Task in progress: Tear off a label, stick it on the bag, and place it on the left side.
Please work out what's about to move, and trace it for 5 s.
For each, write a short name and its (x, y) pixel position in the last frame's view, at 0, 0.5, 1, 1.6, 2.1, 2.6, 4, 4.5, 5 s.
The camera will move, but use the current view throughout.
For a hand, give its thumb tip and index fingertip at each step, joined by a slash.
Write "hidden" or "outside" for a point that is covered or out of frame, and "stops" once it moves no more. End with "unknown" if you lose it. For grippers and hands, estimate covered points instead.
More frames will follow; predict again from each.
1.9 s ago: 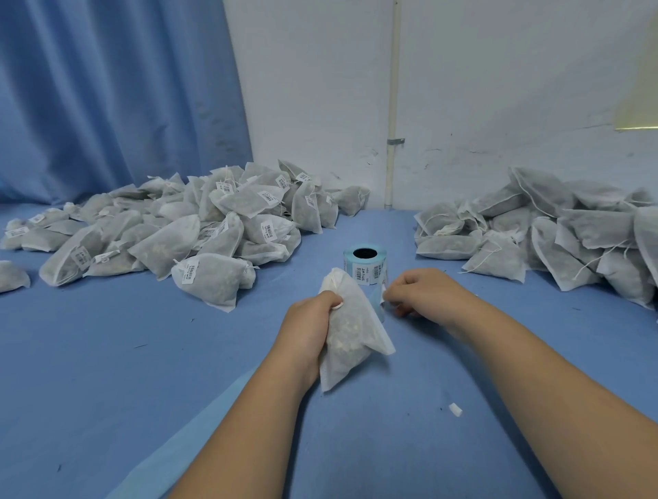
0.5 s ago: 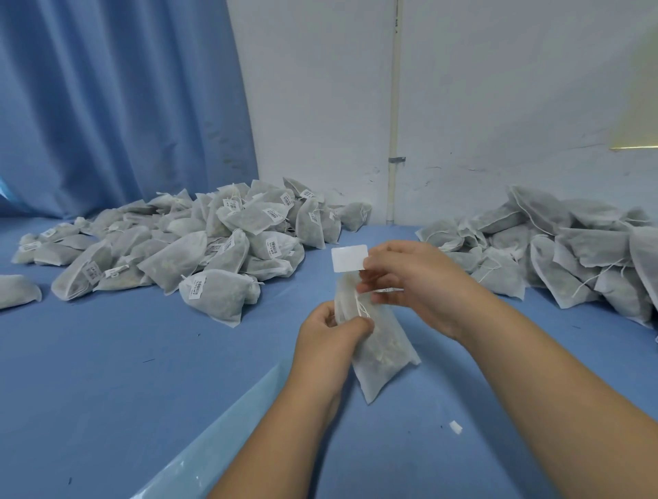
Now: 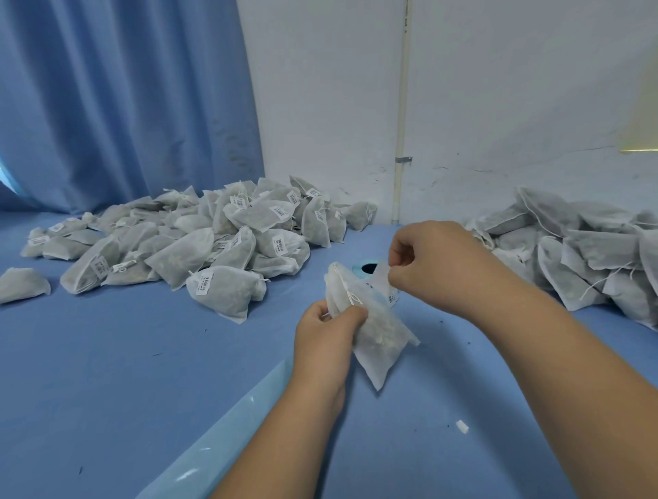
white non-woven drawstring bag: (370, 327) (370, 328) (372, 330) (379, 331) (373, 333) (358, 327) (357, 279) (202, 247) (152, 275)
white barcode label: (382, 281) (371, 290) (359, 298) (369, 297) hidden hidden (330, 251) hidden hidden
left hand: (362, 313)/(358, 306) (373, 311)/(359, 307) (369, 308)/(356, 299) (373, 309)/(374, 308) (356, 308)/(372, 313) (331, 307)/(344, 312) (309, 285)/(354, 284) unknown
right hand: (398, 267)/(389, 267) (375, 281)/(370, 280) (367, 296)/(364, 299) (373, 293)/(367, 300) (368, 297)/(353, 303) (346, 310)/(326, 307) (334, 260)/(337, 265) (208, 257)/(208, 250) (411, 313)/(400, 309)

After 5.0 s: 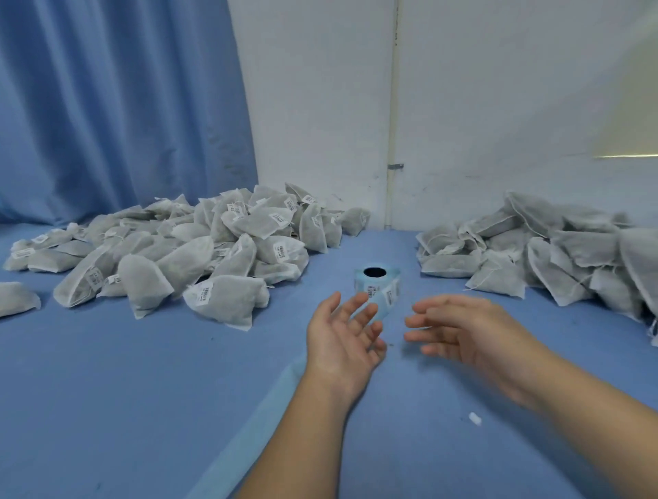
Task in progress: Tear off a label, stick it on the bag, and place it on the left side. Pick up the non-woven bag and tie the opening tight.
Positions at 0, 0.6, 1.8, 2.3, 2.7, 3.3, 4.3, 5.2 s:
white non-woven drawstring bag: (498, 276) (498, 276) (493, 270) (536, 329) (530, 344) (494, 412) (514, 434) (507, 424)
left hand: (346, 294)/(370, 300) (474, 295)/(487, 301) (467, 307)/(481, 313) (507, 292)/(527, 310) (518, 314)/(542, 318) (539, 316)/(559, 411) (545, 373)/(575, 377) (594, 359)/(598, 360)
right hand: (422, 313)/(411, 309) (520, 329)/(508, 319) (492, 285)/(505, 279) (548, 358)/(554, 341) (549, 330)/(570, 290) (539, 365)/(533, 386) (589, 332)/(600, 343) (549, 337)/(556, 354)

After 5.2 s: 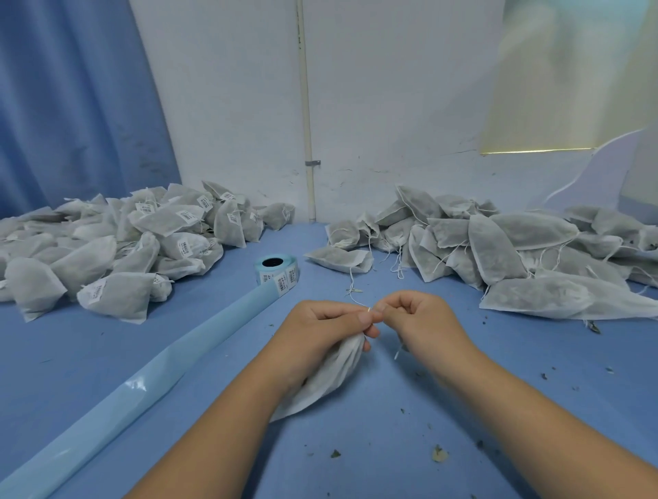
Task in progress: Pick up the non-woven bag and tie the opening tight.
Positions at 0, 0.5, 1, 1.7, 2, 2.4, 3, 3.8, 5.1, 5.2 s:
white non-woven drawstring bag: (324, 376) (321, 384) (317, 382) (324, 388) (322, 393) (323, 397) (324, 397) (325, 401) (318, 404) (315, 406)
left hand: (372, 317)/(383, 317) (367, 315)/(376, 329) (359, 321)/(362, 336) (360, 324)/(361, 336) (369, 332)/(367, 347) (375, 335)/(376, 344) (377, 325)/(380, 338) (372, 315)/(374, 329) (369, 314)/(374, 332) (368, 314)/(374, 336)
right hand: (372, 305)/(374, 318) (376, 311)/(382, 324) (371, 310)/(372, 322) (365, 321)/(370, 328) (371, 335)/(375, 339) (379, 338)/(378, 343) (385, 343)/(380, 344) (372, 318)/(377, 311) (375, 325)/(373, 340) (373, 325)/(373, 339)

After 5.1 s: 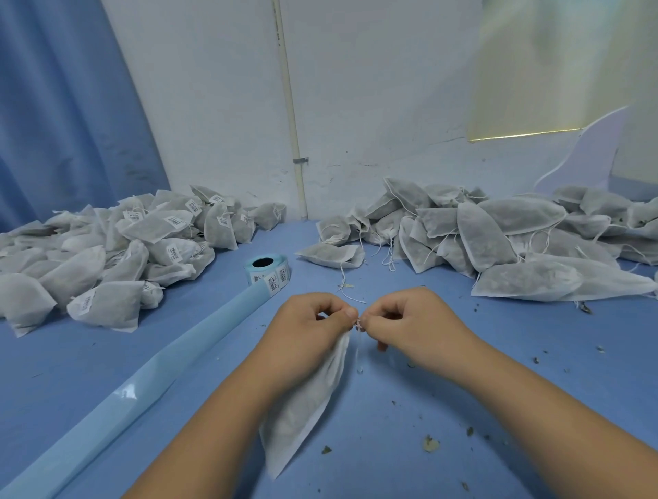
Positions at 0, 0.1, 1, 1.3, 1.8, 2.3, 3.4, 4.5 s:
white non-woven drawstring bag: (306, 401) (304, 404) (311, 396) (319, 405) (303, 410) (308, 407) (340, 352) (238, 321)
left hand: (355, 309)/(359, 326) (354, 309)/(360, 330) (350, 301)/(351, 323) (357, 301)/(354, 321) (356, 315)/(352, 330) (358, 314)/(357, 328) (345, 303)/(329, 327) (224, 292)/(221, 305)
right hand: (361, 319)/(360, 334) (359, 320)/(359, 333) (351, 316)/(352, 318) (351, 311)/(355, 325) (367, 300)/(374, 309) (375, 288)/(385, 296) (374, 304)/(377, 309) (328, 324)/(312, 312)

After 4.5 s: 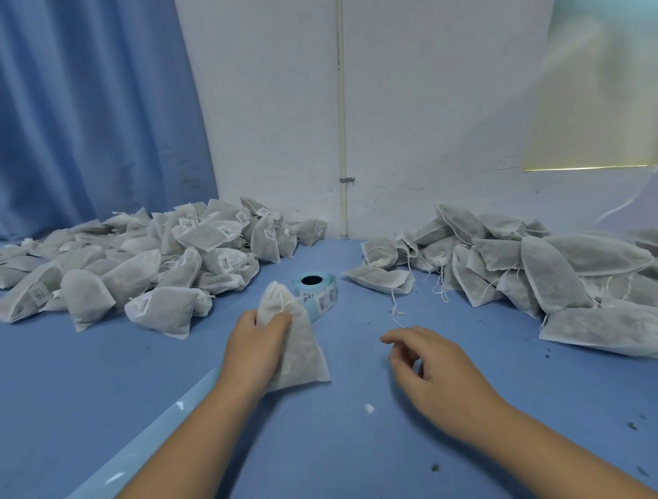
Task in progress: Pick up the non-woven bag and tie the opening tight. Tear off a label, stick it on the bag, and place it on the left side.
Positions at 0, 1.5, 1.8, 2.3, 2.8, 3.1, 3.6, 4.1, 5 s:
white non-woven drawstring bag: (294, 342) (228, 408) (226, 407) (226, 405) (269, 383) (296, 412) (293, 393) (295, 374) (294, 373)
white barcode label: (324, 302) hidden hidden (298, 329) (306, 309) (312, 323) (330, 322) (329, 348) (298, 352)
left hand: (283, 309)/(278, 323) (231, 354)/(224, 369) (231, 355)/(222, 369) (228, 355)/(218, 369) (265, 336)/(261, 342) (305, 378)/(309, 374) (289, 377)/(302, 361) (288, 361)/(289, 347) (307, 361)/(301, 353)
right hand: (392, 356)/(374, 341) (289, 331)/(281, 331) (290, 331)/(288, 335) (311, 328)/(298, 312) (310, 335)/(303, 301) (310, 350)/(303, 319) (343, 339)/(335, 310) (340, 355)/(343, 305) (311, 366)/(306, 320)

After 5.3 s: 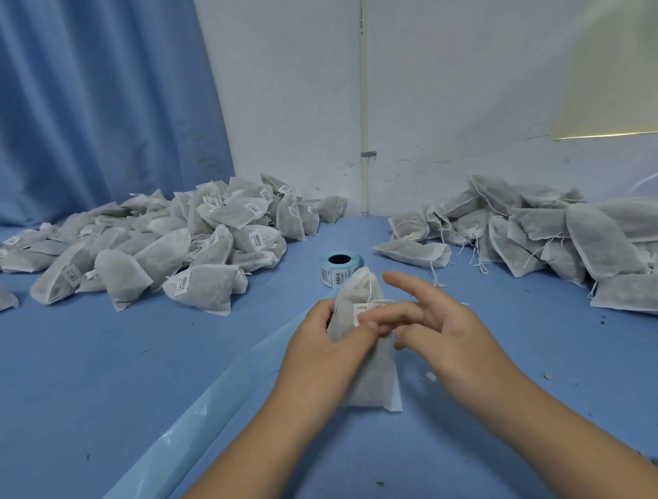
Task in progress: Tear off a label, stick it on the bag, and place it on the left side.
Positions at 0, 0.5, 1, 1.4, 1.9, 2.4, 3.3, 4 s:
white non-woven drawstring bag: (370, 345) (396, 359) (374, 357) (318, 317) (200, 217) hidden hidden hidden
white barcode label: (368, 314) (400, 327) (372, 323) (308, 284) hidden hidden hidden hidden
left hand: (377, 320)/(369, 310) (389, 340)/(397, 322) (364, 303)/(373, 321) (280, 278)/(318, 286) (237, 282)/(283, 284) (332, 307)/(339, 316) (300, 327)/(292, 341) (311, 302)/(289, 288)
right hand: (397, 332)/(376, 280) (392, 315)/(386, 322) (368, 320)/(362, 333) (310, 298)/(312, 309) (252, 210)/(253, 210) (426, 307)/(405, 306) (467, 331)/(445, 335) (466, 333)/(445, 338)

